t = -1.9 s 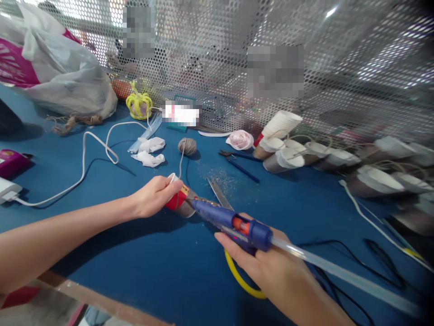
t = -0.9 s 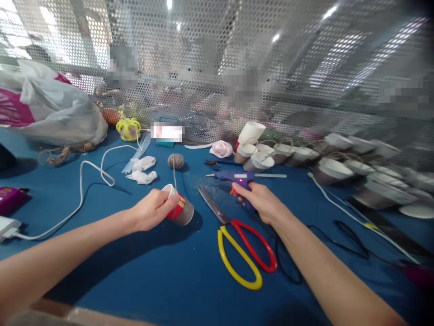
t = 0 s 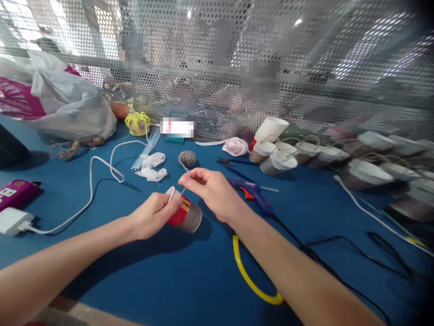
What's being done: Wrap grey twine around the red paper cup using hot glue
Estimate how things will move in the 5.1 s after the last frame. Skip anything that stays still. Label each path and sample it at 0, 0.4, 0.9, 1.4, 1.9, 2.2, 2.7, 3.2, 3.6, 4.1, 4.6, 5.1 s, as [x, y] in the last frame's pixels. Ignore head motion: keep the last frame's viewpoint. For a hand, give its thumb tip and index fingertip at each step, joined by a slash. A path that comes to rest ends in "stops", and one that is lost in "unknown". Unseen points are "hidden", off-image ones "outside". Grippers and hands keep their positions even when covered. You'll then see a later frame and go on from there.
red paper cup wrapped in twine: [185, 214] [182, 217] [186, 220] [189, 221] [187, 220] [188, 221] [189, 222] [189, 223] [190, 225] [189, 204] [185, 214] [182, 215]
left hand: [182, 197]/[170, 216] [182, 194]/[180, 211] [185, 200]/[179, 219] [185, 204]/[180, 223] [184, 203]/[177, 223] [184, 202]/[181, 220] [182, 208]/[171, 228] [179, 207]/[169, 228] [182, 212]/[169, 234] [186, 203]/[189, 207] [190, 202]/[187, 211] [183, 201]/[178, 216]
right hand: [180, 179]/[182, 183] [198, 173]/[199, 180] [196, 174]/[198, 184] [193, 177]/[197, 188] [195, 177]/[199, 189] [194, 178]/[199, 188] [187, 187]/[192, 198] [184, 190]/[189, 199] [186, 184]/[187, 194] [195, 215]/[192, 191] [188, 234]/[190, 204] [257, 191]/[261, 193]

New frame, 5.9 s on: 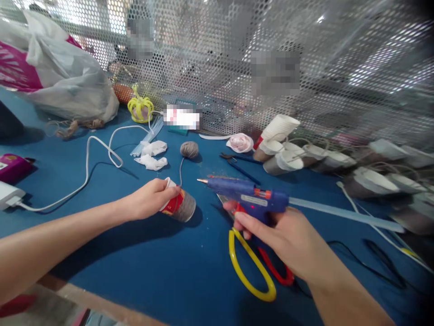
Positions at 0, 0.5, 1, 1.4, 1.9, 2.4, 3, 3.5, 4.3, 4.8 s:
blue hot glue gun: [252, 197] [234, 219] [230, 227] [228, 232] [224, 237] [221, 240] [227, 230] [231, 223] [233, 215] [233, 214]
right hand: [235, 212]/[229, 209] [223, 223]/[218, 225] [214, 232]/[222, 235] [214, 235]/[220, 236] [212, 237]/[220, 243] [220, 241]/[215, 237] [215, 234]/[221, 237] [218, 228]/[222, 234] [223, 216]/[223, 232] [222, 217]/[224, 231]

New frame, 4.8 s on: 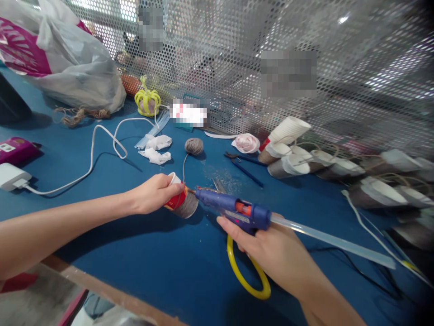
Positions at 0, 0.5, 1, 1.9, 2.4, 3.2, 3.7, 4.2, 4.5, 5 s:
red paper cup wrapped in twine: [182, 199] [179, 198] [179, 195] [179, 194] [180, 199] [183, 201] [186, 205] [189, 209] [185, 204] [189, 210]
blue hot glue gun: [237, 210] [233, 224] [223, 235] [224, 233] [234, 214] [276, 176] [251, 184] [258, 191] stops
left hand: [185, 185]/[181, 198] [184, 185]/[182, 197] [183, 183]/[181, 195] [183, 183]/[182, 196] [184, 184]/[181, 197] [185, 186]/[176, 201] [187, 194]/[171, 207] [189, 198]/[174, 211] [189, 188]/[187, 198] [192, 196]/[186, 209]
right hand: [225, 213]/[225, 227] [217, 230]/[225, 236] [212, 236]/[219, 245] [212, 237]/[220, 245] [224, 216]/[220, 222] [262, 179]/[260, 186] [244, 183]/[249, 193] [193, 177]/[193, 182] [212, 168]/[211, 176] [210, 167]/[208, 178]

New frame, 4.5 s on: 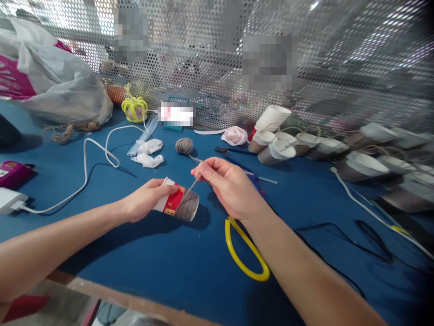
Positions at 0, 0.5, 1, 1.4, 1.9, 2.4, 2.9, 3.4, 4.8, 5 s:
red paper cup wrapped in twine: [179, 203] [184, 208] [186, 208] [186, 207] [185, 208] [182, 209] [173, 186] [175, 187] [186, 204] [188, 209]
left hand: [181, 187]/[180, 197] [185, 194]/[181, 207] [184, 200]/[178, 215] [183, 201]/[175, 218] [183, 197]/[181, 210] [182, 189]/[183, 199] [167, 172]/[176, 176] [169, 173]/[179, 176] [191, 213]/[186, 210] [191, 216]/[184, 217]
right hand: [198, 165]/[199, 172] [197, 164]/[198, 175] [189, 172]/[193, 183] [186, 176]/[191, 187] [184, 180]/[190, 189] [184, 180]/[190, 192] [180, 189]/[184, 176] [183, 192]/[185, 176] [192, 190]/[184, 187] [181, 185]/[182, 189]

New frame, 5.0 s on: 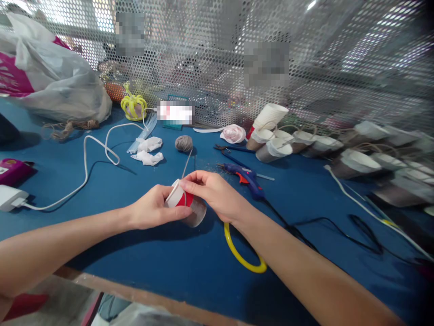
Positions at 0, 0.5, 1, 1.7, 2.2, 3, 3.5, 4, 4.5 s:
red paper cup wrapped in twine: [188, 204] [185, 213] [178, 194] [180, 198] stops
blue hot glue gun: [247, 177] [247, 177] [247, 177] [260, 178] [239, 209] [230, 217] [229, 219] [230, 222] [232, 222]
left hand: [191, 210]/[185, 212] [189, 198]/[177, 214] [178, 181]/[175, 197] [181, 183]/[177, 202] [182, 181]/[181, 197] stops
right hand: [181, 181]/[183, 185] [174, 170]/[170, 177] [245, 163]/[249, 167] [239, 190]/[237, 194] [224, 219]/[223, 222] [219, 221]/[220, 224] [219, 224]/[218, 222] [221, 227]/[217, 225] [223, 227]/[220, 230]

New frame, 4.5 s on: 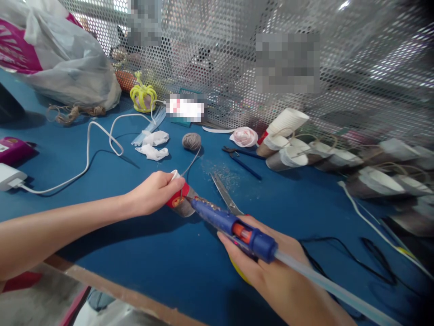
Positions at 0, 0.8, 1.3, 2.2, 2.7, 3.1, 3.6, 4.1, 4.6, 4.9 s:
blue hot glue gun: [238, 232] [242, 218] [243, 219] [236, 234] [243, 208] [243, 206] [243, 205] [244, 215] [233, 236] [236, 235]
right hand: [227, 237]/[224, 239] [231, 218]/[226, 223] [234, 216]/[226, 224] [229, 235]/[222, 236] [225, 216]/[219, 213] [228, 216]/[226, 225] [226, 215]/[248, 248] [229, 223]/[225, 226] [227, 236]/[219, 235] [228, 235]/[221, 234]

